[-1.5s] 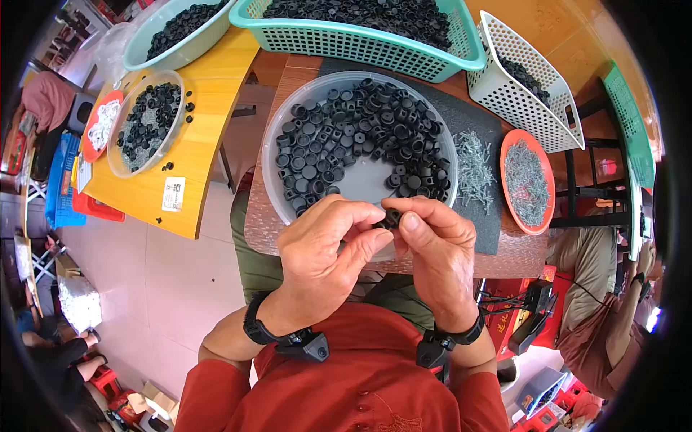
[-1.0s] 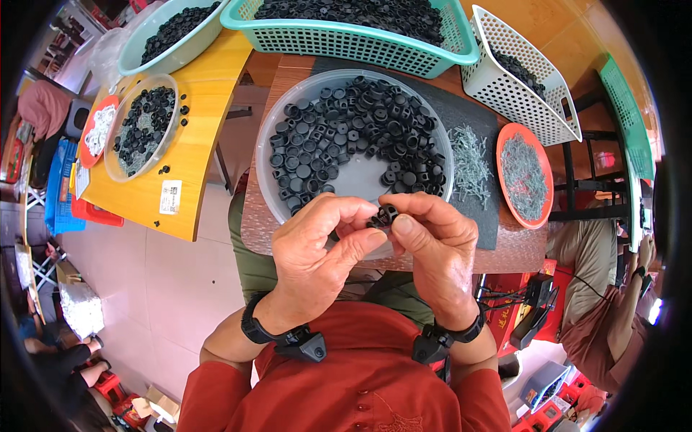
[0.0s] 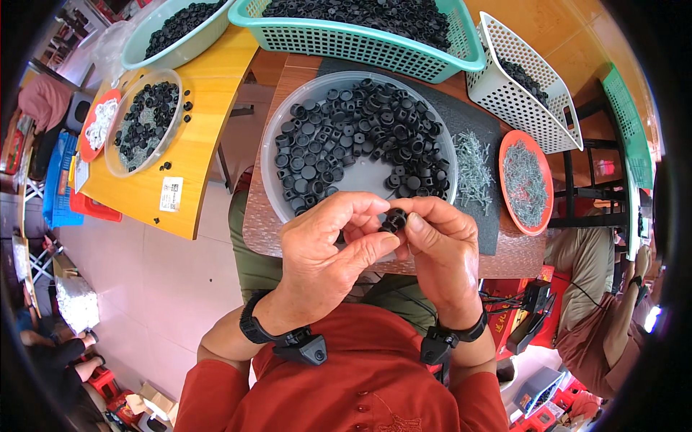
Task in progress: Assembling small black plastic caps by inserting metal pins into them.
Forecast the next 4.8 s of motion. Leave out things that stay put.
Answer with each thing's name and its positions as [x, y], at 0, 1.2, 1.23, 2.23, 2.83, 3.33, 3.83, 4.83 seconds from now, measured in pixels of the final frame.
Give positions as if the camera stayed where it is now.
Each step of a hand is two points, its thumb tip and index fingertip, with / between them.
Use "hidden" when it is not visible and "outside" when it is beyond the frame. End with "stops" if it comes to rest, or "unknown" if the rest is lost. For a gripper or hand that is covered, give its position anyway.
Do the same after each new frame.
right hand: [411, 218]/[394, 203] [406, 219]/[398, 200] [406, 219]/[398, 200] [410, 218]/[395, 205] [406, 220]/[400, 209] [403, 224]/[402, 212] [402, 224]/[402, 215] [405, 230]/[405, 222]

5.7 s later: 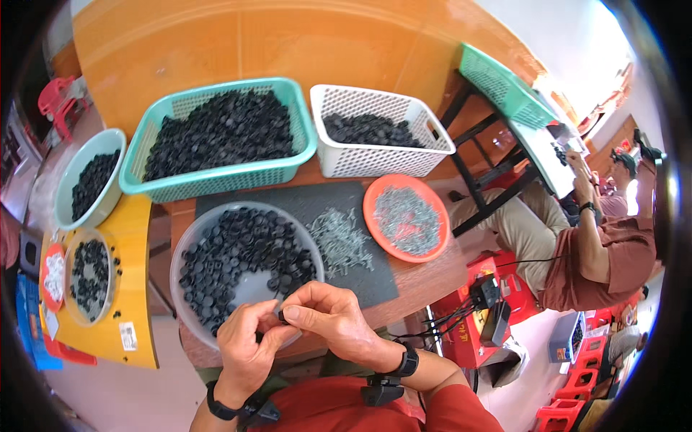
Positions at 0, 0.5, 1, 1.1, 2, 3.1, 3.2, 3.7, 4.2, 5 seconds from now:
black plastic cap assembly: [282, 315] [434, 122] hidden hidden hidden hidden hidden hidden hidden hidden
small black plastic cap: hidden hidden hidden hidden [261, 294] [270, 309] [271, 308] [262, 311] [270, 308] [274, 307]
left hand: [294, 326]/[277, 309] [259, 304]/[253, 290] [275, 287]/[274, 275] [275, 287]/[274, 276] [266, 302]/[260, 294] [273, 317]/[266, 302] [272, 316]/[267, 303] [268, 318]/[259, 302] [271, 315]/[264, 301] [277, 315]/[270, 300]
right hand: [296, 305]/[293, 303] [436, 131]/[437, 121] [380, 222]/[376, 211] [373, 233]/[369, 222] [290, 305]/[283, 292] [281, 308]/[280, 302] [280, 310]/[280, 304] [318, 300]/[318, 297] [377, 266]/[380, 265] [362, 272]/[360, 266]

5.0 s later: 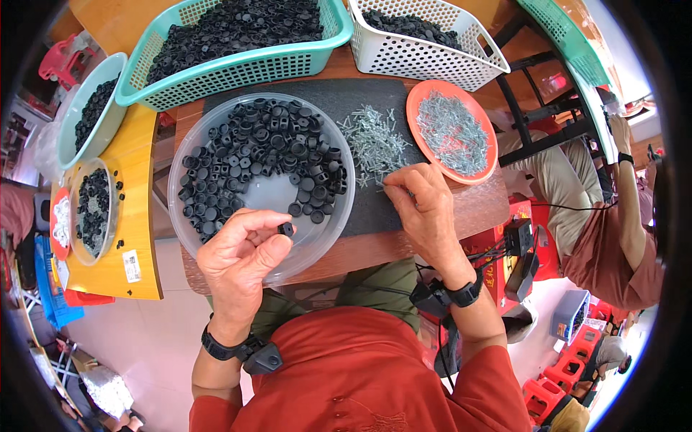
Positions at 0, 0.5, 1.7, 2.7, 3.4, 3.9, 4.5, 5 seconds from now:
small black plastic cap: [285, 229] [287, 230] [301, 213] [282, 212] [281, 215] [279, 216] stops
small metal pin: hidden hidden [312, 222] [295, 222] [283, 216] [292, 223] [293, 223] [289, 235]
left hand: [288, 240]/[281, 219] [289, 241]/[281, 220] [305, 223]/[295, 205] [287, 222]/[273, 204] [288, 225]/[274, 205] [284, 226]/[271, 208] [285, 227]/[273, 211] [278, 226]/[271, 209]
right hand: [396, 190]/[395, 182] [397, 195]/[398, 190] [322, 235]/[322, 217] [311, 234]/[306, 213] [309, 236]/[295, 211] [310, 234]/[304, 216] [310, 233]/[304, 211] [305, 243]/[300, 227]

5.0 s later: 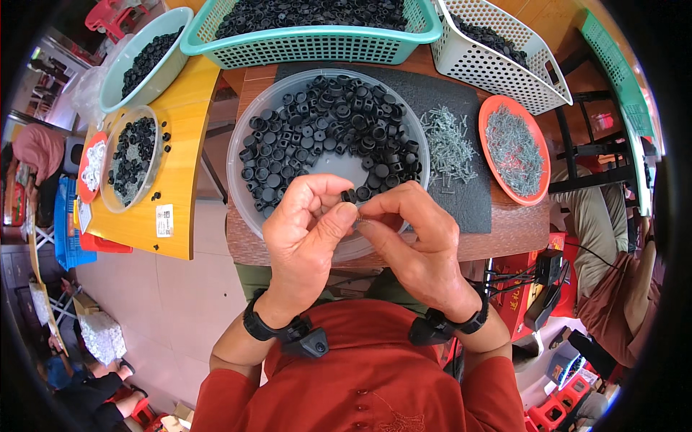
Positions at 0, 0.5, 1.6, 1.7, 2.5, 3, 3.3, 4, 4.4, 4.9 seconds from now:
small black plastic cap: [348, 197] [352, 200] [351, 219] [351, 216] [319, 200] [322, 205] [323, 203] [325, 208] [340, 213] [343, 214]
small metal pin: [358, 217] [356, 227] [355, 218] [354, 214] [332, 202] [335, 205] [335, 203] [338, 208] [353, 210] hidden
black plastic cap housing: hidden hidden hidden hidden [362, 193] [361, 189] [353, 199] [358, 204] [363, 206] [356, 210]
left hand: [351, 206]/[345, 187] [352, 211]/[345, 189] [352, 230]/[352, 207] [350, 230]/[351, 207] [317, 206]/[314, 187] [320, 212]/[319, 191] [321, 215]/[322, 190] [323, 221]/[324, 195] [343, 230]/[332, 200] [345, 227]/[336, 205]
right hand: [371, 228]/[373, 211] [365, 233]/[367, 222] [375, 227]/[374, 215] [376, 227]/[374, 215] [384, 192]/[374, 179] [369, 200]/[370, 189] [353, 214]/[367, 196] [361, 223]/[362, 195] [372, 212]/[363, 182] [366, 215]/[359, 185]

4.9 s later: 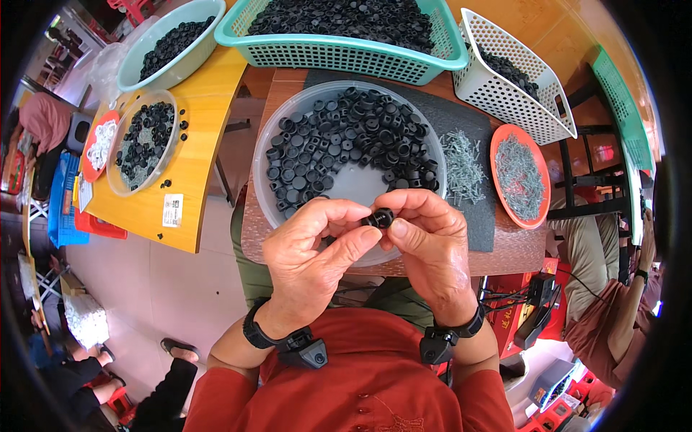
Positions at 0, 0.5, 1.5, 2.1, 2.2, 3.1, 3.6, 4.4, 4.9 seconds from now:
small black plastic cap: [370, 221] [372, 223] [376, 228] [375, 233] [376, 230] [380, 242] hidden hidden hidden
black plastic cap housing: [383, 218] [378, 222] [380, 227] [378, 233] [379, 231] [384, 243] hidden hidden hidden
left hand: [372, 233]/[365, 212] [373, 237]/[363, 209] [380, 247]/[375, 210] [380, 248]/[379, 214] [381, 247]/[380, 214] [386, 256]/[369, 237] [362, 215]/[361, 175] [369, 210]/[368, 210] [383, 218]/[380, 212]
right hand: [391, 224]/[386, 195] [385, 230]/[389, 205] [387, 235]/[391, 217] [383, 241]/[386, 222] [384, 240]/[387, 222] [393, 254]/[393, 234] [496, 150]/[492, 144] [465, 183]/[468, 172] [404, 223]/[405, 208]

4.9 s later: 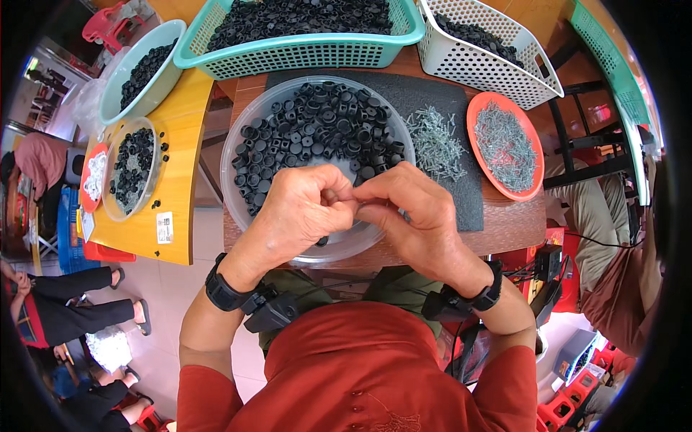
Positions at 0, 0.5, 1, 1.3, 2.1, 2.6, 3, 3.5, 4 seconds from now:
small black plastic cap: hidden hidden [348, 202] [339, 223] [341, 228] [343, 231] [344, 227] [318, 217] [321, 214]
small metal pin: hidden [417, 179] [412, 192] [369, 227] [350, 229] [350, 232] [351, 227] [329, 218] [331, 214]
left hand: [350, 210]/[347, 205] [355, 205]/[364, 189] [346, 212]/[348, 197] [337, 234]/[338, 210] [335, 241]/[336, 213] [340, 241]/[335, 218] [340, 232]/[341, 214] [308, 220]/[313, 206] [310, 215]/[315, 203]
right hand: [371, 212]/[367, 197] [422, 188]/[425, 172] [415, 199]/[419, 186] [384, 228]/[387, 215] [368, 233]/[368, 221] [363, 232]/[366, 230] [371, 242]/[365, 226] [401, 193]/[402, 171] [381, 218]/[379, 210]

